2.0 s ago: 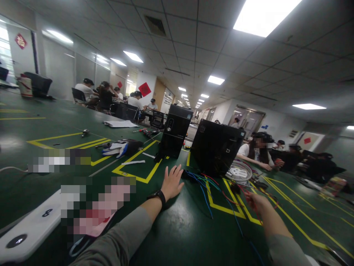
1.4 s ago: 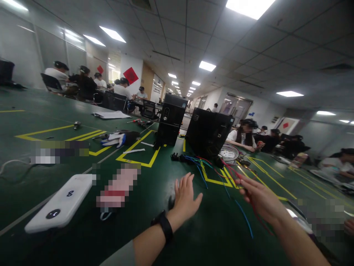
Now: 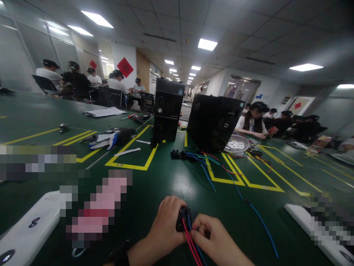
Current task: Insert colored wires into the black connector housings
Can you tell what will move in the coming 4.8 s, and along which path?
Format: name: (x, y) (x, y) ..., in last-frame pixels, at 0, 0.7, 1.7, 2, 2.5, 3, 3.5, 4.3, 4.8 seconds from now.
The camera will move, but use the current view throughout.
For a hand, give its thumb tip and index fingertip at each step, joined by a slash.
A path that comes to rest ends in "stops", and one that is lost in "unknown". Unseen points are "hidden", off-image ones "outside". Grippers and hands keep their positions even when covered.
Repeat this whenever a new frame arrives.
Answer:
blue wire: (198, 248) (194, 220) (193, 220) (194, 218) (194, 216) (194, 216) (194, 215) (196, 213) (200, 220)
red wire: (194, 246) (201, 245) (199, 242) (200, 242) stops
red wire: (191, 246) (198, 246) (197, 243) (197, 242) (198, 243) stops
right hand: (193, 232)/(194, 236) (197, 223)/(195, 225) (198, 225)/(194, 227) (198, 221)/(192, 220) (200, 219)/(193, 218) (201, 219)/(193, 218) (201, 221)/(193, 219) (202, 215)/(196, 213) (203, 222)/(199, 222)

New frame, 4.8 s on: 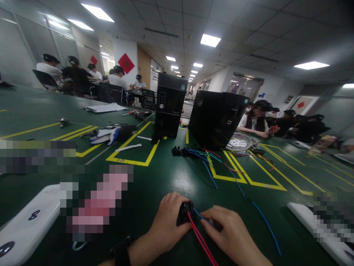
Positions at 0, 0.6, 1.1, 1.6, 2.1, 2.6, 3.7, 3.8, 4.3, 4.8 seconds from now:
blue wire: (202, 217) (194, 217) (198, 214) (197, 211) (196, 218) (246, 193) (208, 155) stops
red wire: (204, 241) (202, 240) (203, 240) (201, 240) (203, 240) (203, 241) (200, 238) (199, 237) (197, 235) (196, 231)
red wire: (201, 242) (200, 241) (200, 241) (199, 241) (200, 241) (201, 242) (198, 238) (197, 238) (195, 235) (194, 232)
left hand: (190, 222)/(190, 206) (192, 222)/(191, 207) (193, 222)/(191, 206) (193, 223)/(192, 207) (192, 224)/(189, 202) (188, 224)/(188, 195) (187, 222)/(191, 198) stops
right hand: (205, 219)/(200, 219) (199, 221)/(195, 225) (202, 219)/(199, 226) (201, 216)/(197, 222) (200, 222)/(202, 232) (248, 203)/(247, 194) (182, 147)/(184, 144) (182, 148)/(184, 145) (180, 149)/(182, 146) unknown

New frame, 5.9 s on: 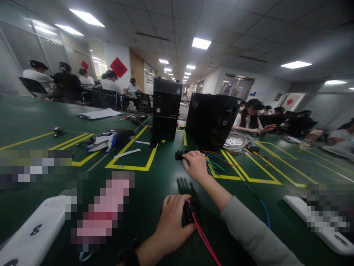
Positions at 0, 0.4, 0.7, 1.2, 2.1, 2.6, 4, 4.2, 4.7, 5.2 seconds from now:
red wire: (206, 238) (210, 243) (202, 228) (200, 226) (200, 224) (200, 224) (200, 222) (200, 225) (201, 223) (202, 222)
red wire: (204, 239) (208, 244) (209, 250) (214, 255) (210, 250) (206, 241) (204, 243) stops
left hand: (191, 223)/(193, 200) (193, 222)/(192, 198) (192, 220)/(190, 203) (196, 220)/(191, 206) (197, 221)/(190, 205) (197, 217)/(188, 205) (196, 217)/(189, 204) (196, 219)/(189, 204) stops
right hand: (185, 160)/(184, 158) (200, 219)/(211, 238) (197, 228)/(204, 236) (199, 227)/(197, 232) (198, 229)/(197, 221) (200, 229)/(196, 228) (200, 222)/(200, 229) (200, 228)/(200, 235) (202, 222)/(204, 234) (203, 225)/(211, 239)

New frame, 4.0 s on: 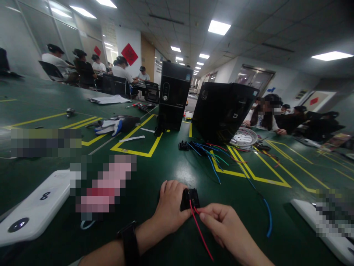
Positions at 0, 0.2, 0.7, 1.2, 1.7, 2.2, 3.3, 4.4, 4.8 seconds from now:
red wire: (197, 212) (198, 215) (199, 213) (200, 213) (198, 218) (202, 213) (198, 216) (204, 214) (201, 219)
right hand: (198, 212)/(197, 219) (197, 218)/(197, 225) (199, 213)/(201, 224) (201, 215)/(208, 230) (198, 220)/(205, 235) (204, 213)/(206, 224) (199, 218)/(199, 223) (207, 214)/(208, 225) (203, 222)/(206, 232)

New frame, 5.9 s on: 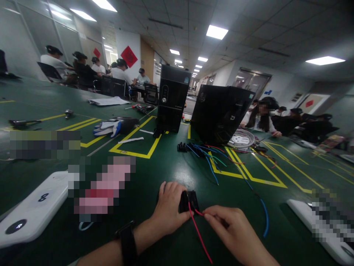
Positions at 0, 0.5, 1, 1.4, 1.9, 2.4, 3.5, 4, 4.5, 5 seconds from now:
red wire: (200, 214) (198, 216) (200, 214) (198, 213) (288, 215) (227, 157) (212, 148) (208, 150) (203, 153) (203, 153)
red wire: (199, 233) (198, 234) (198, 234) (198, 234) (198, 227) (198, 225) (195, 220) (197, 221) (199, 227) (201, 232)
right hand: (205, 215)/(202, 222) (201, 218)/(209, 237) (203, 217)/(205, 230) (204, 217)/(209, 232) (293, 171)/(290, 162) (194, 143)/(194, 143) (182, 143)/(184, 141) unknown

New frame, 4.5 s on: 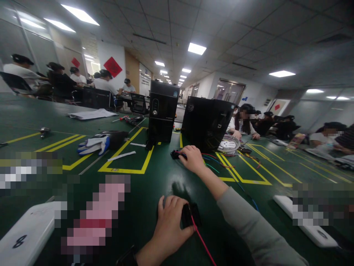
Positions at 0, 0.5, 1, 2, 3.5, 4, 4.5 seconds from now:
red wire: (201, 239) (204, 244) (205, 213) (201, 211) (197, 213) (269, 182) (255, 201)
right hand: (180, 157)/(181, 155) (201, 211)/(203, 226) (202, 216)/(197, 214) (203, 215)/(194, 211) (204, 217)/(195, 212) (268, 186)/(267, 181) (252, 197)/(251, 193)

